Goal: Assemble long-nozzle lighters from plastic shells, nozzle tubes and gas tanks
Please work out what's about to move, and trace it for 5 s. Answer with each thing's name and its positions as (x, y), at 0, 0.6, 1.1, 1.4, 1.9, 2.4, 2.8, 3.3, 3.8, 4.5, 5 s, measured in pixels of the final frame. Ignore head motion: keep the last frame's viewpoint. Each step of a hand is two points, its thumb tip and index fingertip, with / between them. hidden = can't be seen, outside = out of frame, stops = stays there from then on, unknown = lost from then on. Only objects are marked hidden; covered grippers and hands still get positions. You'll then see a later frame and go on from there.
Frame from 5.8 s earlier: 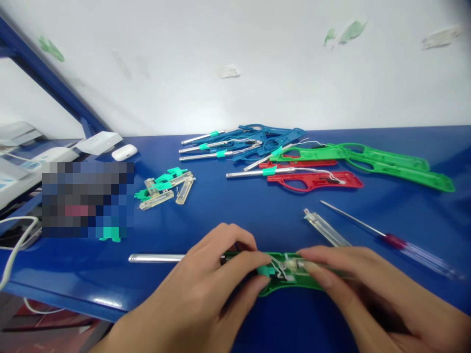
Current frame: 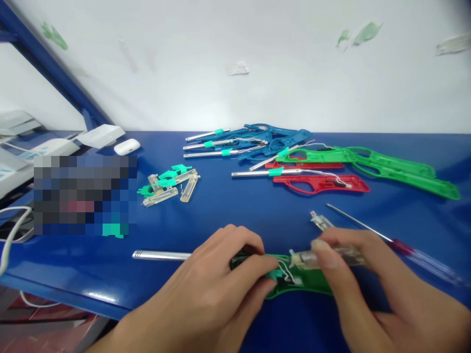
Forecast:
left hand: (266, 275)/(282, 271) (267, 272)/(283, 269) (247, 272)/(290, 269) (250, 277)/(294, 268) (261, 279)/(284, 273) (262, 279)/(287, 277) (262, 278)/(285, 276) (259, 281)/(283, 284) (262, 279)/(283, 286) (264, 281)/(289, 282) (264, 280)/(269, 297)
right hand: (321, 248)/(320, 242) (322, 246)/(320, 246) (327, 244)/(326, 245) (326, 243)/(325, 245) (326, 244)/(323, 244) (325, 247)/(322, 247) (326, 247)/(320, 250) (325, 247)/(319, 250) (326, 249)/(321, 246) (320, 245)/(317, 247) (309, 258)/(321, 249)

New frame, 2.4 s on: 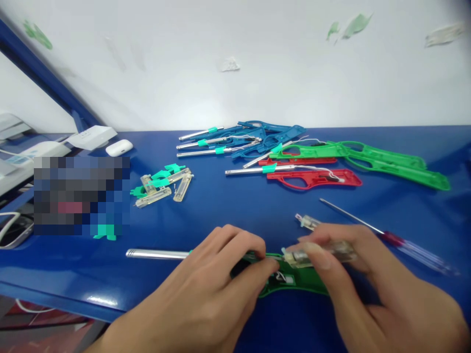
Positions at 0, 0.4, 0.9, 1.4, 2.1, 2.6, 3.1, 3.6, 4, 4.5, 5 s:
clear gas tank: (319, 254) (322, 256) (322, 256) (322, 255) (316, 259) (314, 259) (312, 263) (312, 267) (312, 270) stops
left hand: (255, 276)/(279, 272) (254, 275)/(278, 272) (251, 278)/(276, 280) (254, 275)/(275, 282) (256, 277)/(281, 277) (256, 277)/(262, 293) (253, 278)/(264, 293) (252, 274)/(267, 284) (251, 276)/(270, 279) (254, 273)/(276, 278) (261, 284)/(281, 285)
right hand: (315, 242)/(313, 241) (315, 241)/(311, 244) (314, 241)/(310, 244) (315, 243)/(313, 241) (310, 239)/(309, 242) (301, 253)/(313, 244) (302, 254)/(309, 249) (306, 260)/(309, 260) (315, 269)/(303, 265) (310, 266)/(301, 265) (301, 266)/(297, 255)

